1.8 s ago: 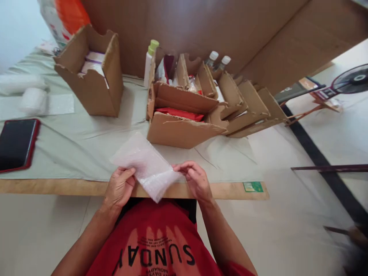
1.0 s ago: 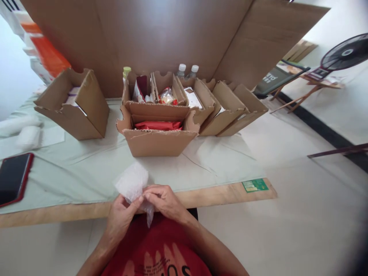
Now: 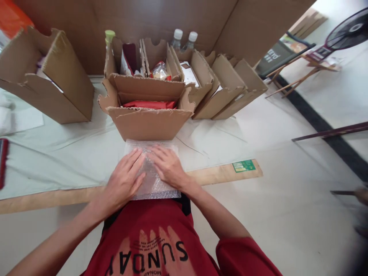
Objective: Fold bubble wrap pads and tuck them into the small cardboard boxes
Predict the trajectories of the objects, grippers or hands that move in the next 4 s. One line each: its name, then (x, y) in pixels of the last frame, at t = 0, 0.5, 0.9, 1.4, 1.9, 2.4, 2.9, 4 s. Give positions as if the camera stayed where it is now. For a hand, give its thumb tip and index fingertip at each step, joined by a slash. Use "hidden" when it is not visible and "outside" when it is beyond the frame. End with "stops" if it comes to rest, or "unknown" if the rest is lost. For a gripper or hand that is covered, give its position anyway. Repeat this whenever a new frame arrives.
large bubble wrap sheet: (152, 170) (153, 171) (149, 169) (148, 171) (157, 173) (154, 163) (156, 164) (160, 165)
left hand: (141, 174)/(144, 158) (149, 169)/(146, 151) (143, 187)/(149, 168) (126, 195)/(139, 181) (123, 168)/(121, 171) (142, 167)/(142, 151) (148, 175)/(148, 156) (138, 168)/(136, 173)
right hand: (155, 162)/(147, 154) (165, 166)/(167, 149) (156, 187)/(152, 171) (176, 192)/(167, 183) (188, 154)/(183, 152) (162, 161)/(160, 149) (164, 170)/(164, 153) (180, 171)/(181, 159)

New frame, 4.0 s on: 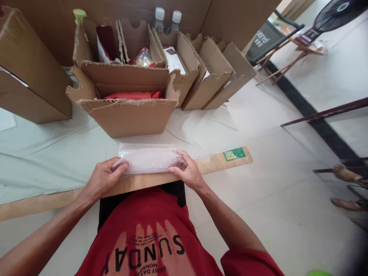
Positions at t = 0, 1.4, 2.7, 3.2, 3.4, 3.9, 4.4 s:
large bubble wrap sheet: (149, 159) (149, 156) (98, 169) (96, 164) (93, 164) (99, 161) (103, 159)
left hand: (126, 164)/(125, 169) (131, 153)/(135, 142) (86, 197)/(82, 190) (93, 178)/(97, 174) (93, 177)/(95, 172) (95, 175)/(99, 169) (94, 168)/(98, 161)
right hand: (170, 164)/(171, 151) (166, 152)/(165, 147) (116, 185)/(108, 183) (115, 174)/(107, 168) (111, 182)/(102, 179) (113, 171)/(106, 164) (113, 164)/(109, 160)

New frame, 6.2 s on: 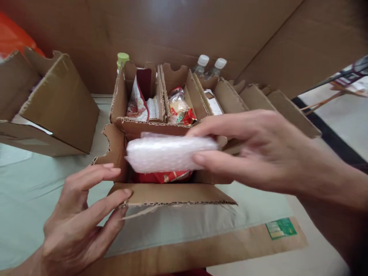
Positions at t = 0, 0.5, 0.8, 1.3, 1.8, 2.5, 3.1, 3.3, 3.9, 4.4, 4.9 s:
large bubble wrap sheet: (170, 153) (139, 163) (129, 166) (133, 169) (133, 169) hidden hidden (32, 242) (19, 256) (91, 176) hidden
cardboard box with red snack bags: (164, 172) (164, 172) (164, 172) (164, 172) (158, 160) hidden (185, 163) (84, 209) (22, 218) (75, 151) (83, 115)
left hand: (118, 201)/(131, 195) (116, 197)/(129, 193) (117, 196)/(130, 192) (114, 200)/(104, 182) (126, 182)/(130, 164) unknown

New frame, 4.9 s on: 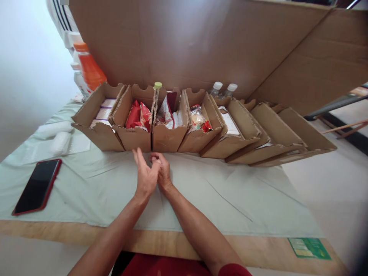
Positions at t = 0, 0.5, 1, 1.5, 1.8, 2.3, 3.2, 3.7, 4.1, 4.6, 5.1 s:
cardboard box with white and purple packs: (102, 117) (97, 119) (81, 182) (141, 191) (178, 158) (170, 160) stops
narrow bubble wrap sheet: (60, 143) (60, 143) (60, 143) (60, 143) (60, 143) (60, 143) (146, 206) (169, 208) (165, 216) (179, 210) (174, 204)
left hand: (156, 160)/(137, 148) (102, 207)/(96, 195) (70, 216)/(52, 200) (121, 208)/(113, 196) (145, 172)/(139, 156) (114, 196)/(120, 186) (134, 208)/(135, 199) (171, 214)/(161, 197) (169, 218)/(159, 184) (148, 221)/(145, 222) (175, 238)/(177, 207)
right hand: (152, 158)/(148, 157) (102, 131)/(98, 124) (139, 184)/(135, 189) (177, 214)/(181, 190) (201, 183)/(201, 176) (100, 168)/(92, 169) (146, 194)/(145, 185) (177, 215)/(172, 198) (181, 215)/(170, 207) (223, 210)/(216, 203) (170, 222)/(170, 198)

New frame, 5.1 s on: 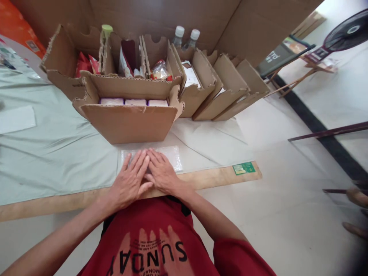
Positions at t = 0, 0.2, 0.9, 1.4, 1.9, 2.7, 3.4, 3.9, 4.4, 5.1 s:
narrow bubble wrap sheet: (151, 161) (148, 162) (150, 164) (149, 165) (150, 164) (179, 177) (178, 158) (176, 157) stops
left hand: (150, 181)/(148, 158) (145, 178)/(142, 157) (125, 160)/(126, 160) (132, 181)/(136, 161) (133, 177)/(136, 161) (174, 155)/(182, 152) (169, 176)/(174, 174) (173, 171)/(174, 160) (170, 165)/(173, 160) (172, 155)/(169, 149)
right hand: (146, 173)/(143, 154) (150, 176)/(151, 156) (177, 153)/(172, 153) (175, 167)/(168, 156) (168, 172)/(165, 158) (187, 188)/(188, 172) (202, 184)/(197, 174) (187, 178)/(179, 172) (188, 173)/(184, 167) (182, 164)/(179, 158)

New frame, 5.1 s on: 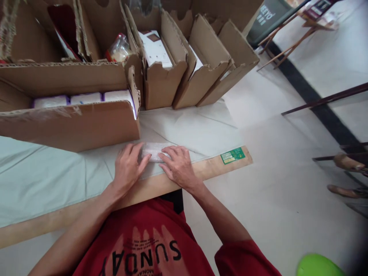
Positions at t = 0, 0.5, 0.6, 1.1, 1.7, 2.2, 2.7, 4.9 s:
cardboard box with white and purple packs: (72, 111) (72, 111) (72, 111) (72, 111) (72, 111) (72, 111) (72, 111) (80, 114)
narrow bubble wrap sheet: (154, 153) (148, 169) (148, 171) (129, 161) (64, 175) outside (81, 90) (82, 101)
left hand: (146, 154)/(144, 147) (148, 171)/(147, 167) (146, 174)/(145, 171) (120, 162)/(127, 154) (90, 176)/(89, 178) outside (41, 90)/(32, 99) (64, 142)/(72, 141)
right hand: (161, 162)/(157, 155) (157, 173)/(153, 165) (157, 175)/(152, 165) (142, 172)/(137, 165) (77, 160)/(82, 167) (84, 31)/(90, 45) (128, 79)/(124, 86) (119, 123)/(129, 105)

